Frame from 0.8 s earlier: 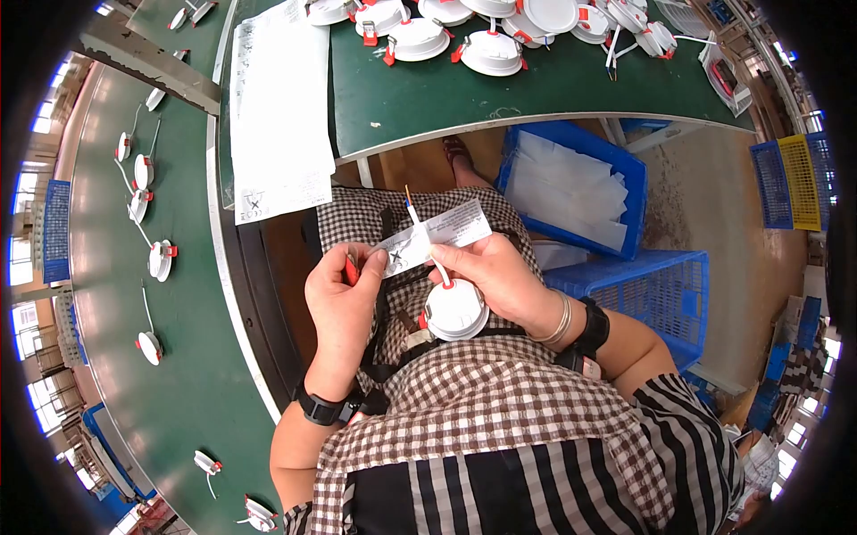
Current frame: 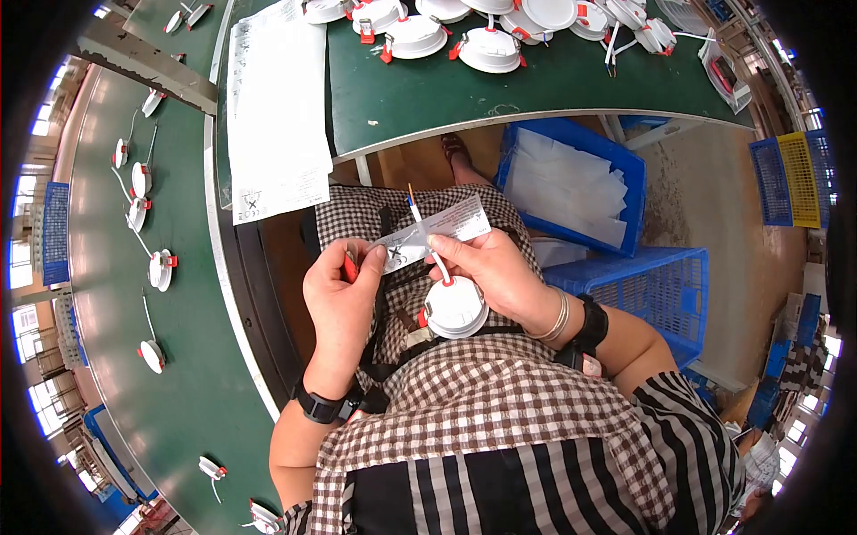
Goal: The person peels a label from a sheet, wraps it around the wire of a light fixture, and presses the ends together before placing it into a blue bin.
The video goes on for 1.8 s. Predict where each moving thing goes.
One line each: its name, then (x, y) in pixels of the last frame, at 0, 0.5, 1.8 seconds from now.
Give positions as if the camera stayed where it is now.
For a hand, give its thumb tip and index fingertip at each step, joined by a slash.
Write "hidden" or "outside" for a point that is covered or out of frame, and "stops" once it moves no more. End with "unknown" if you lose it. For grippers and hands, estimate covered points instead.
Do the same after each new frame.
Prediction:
white round light fixture with wire: (455, 308) (448, 296) (437, 269)
silver printed label: (428, 235) (397, 235) (397, 199)
small red tool: (349, 267) (344, 258) (345, 228)
left hand: (379, 252)/(373, 257) (376, 241)/(367, 232) (374, 212)/(328, 165)
right hand: (436, 241)/(425, 240) (437, 226)/(434, 205) (421, 206)/(410, 215)

